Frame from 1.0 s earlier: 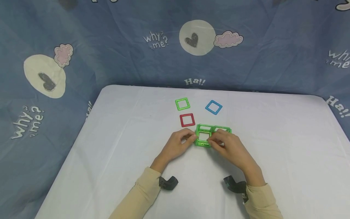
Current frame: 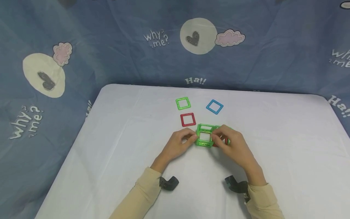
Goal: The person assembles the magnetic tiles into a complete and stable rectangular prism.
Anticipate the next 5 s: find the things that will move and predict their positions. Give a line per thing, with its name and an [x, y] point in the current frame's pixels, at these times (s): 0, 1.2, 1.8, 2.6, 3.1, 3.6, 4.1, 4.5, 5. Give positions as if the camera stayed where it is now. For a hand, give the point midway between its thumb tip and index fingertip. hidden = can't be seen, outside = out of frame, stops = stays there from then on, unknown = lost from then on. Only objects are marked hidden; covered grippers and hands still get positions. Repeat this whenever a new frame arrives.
right hand: [207, 137] [230, 123] [227, 120] [221, 110] [217, 108] [215, 110] [215, 112] [215, 112] [217, 107]

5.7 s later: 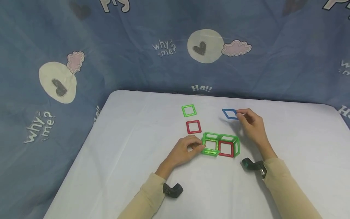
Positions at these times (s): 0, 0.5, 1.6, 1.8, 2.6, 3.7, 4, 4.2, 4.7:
blue square magnetic tile: [231, 114] [232, 121] [236, 134] [235, 137] [231, 147] [230, 150] [230, 151] stops
right hand: [231, 113] [233, 119] [238, 132] [238, 135] [232, 145] [230, 148] [229, 148] [228, 149] [226, 152]

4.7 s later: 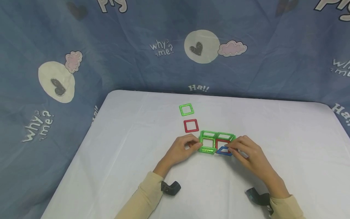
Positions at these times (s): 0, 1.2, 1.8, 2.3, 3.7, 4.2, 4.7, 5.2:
right hand: [223, 150] [220, 150] [219, 150] [218, 149] [218, 149] [219, 147] [232, 146] [225, 153]

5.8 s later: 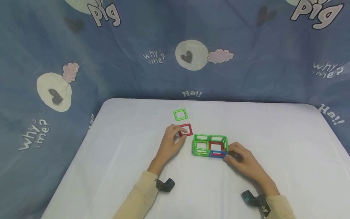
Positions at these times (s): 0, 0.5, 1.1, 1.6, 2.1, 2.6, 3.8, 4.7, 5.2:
red square magnetic tile: [185, 130] [185, 130] [185, 130] [184, 128] [183, 125] [184, 124] [199, 133] [210, 137] [216, 140]
left hand: [181, 134] [181, 129] [181, 131] [181, 130] [179, 126] [179, 125] [194, 136] [205, 143] [210, 145]

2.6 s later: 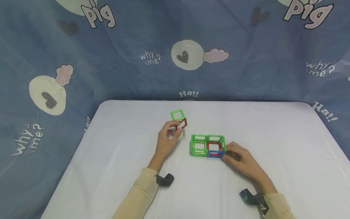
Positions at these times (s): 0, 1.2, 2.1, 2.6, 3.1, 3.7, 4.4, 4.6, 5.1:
red square magnetic tile: [181, 125] [197, 133] [208, 137] [213, 139] [215, 139] [217, 142] stops
left hand: [176, 126] [192, 136] [203, 143] [208, 145] [211, 146] stops

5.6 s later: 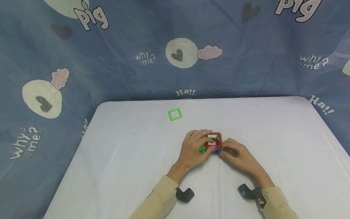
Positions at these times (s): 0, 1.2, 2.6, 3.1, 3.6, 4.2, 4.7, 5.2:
left hand: [208, 144] [190, 122] [171, 113] [171, 114] [171, 115] [171, 114] stops

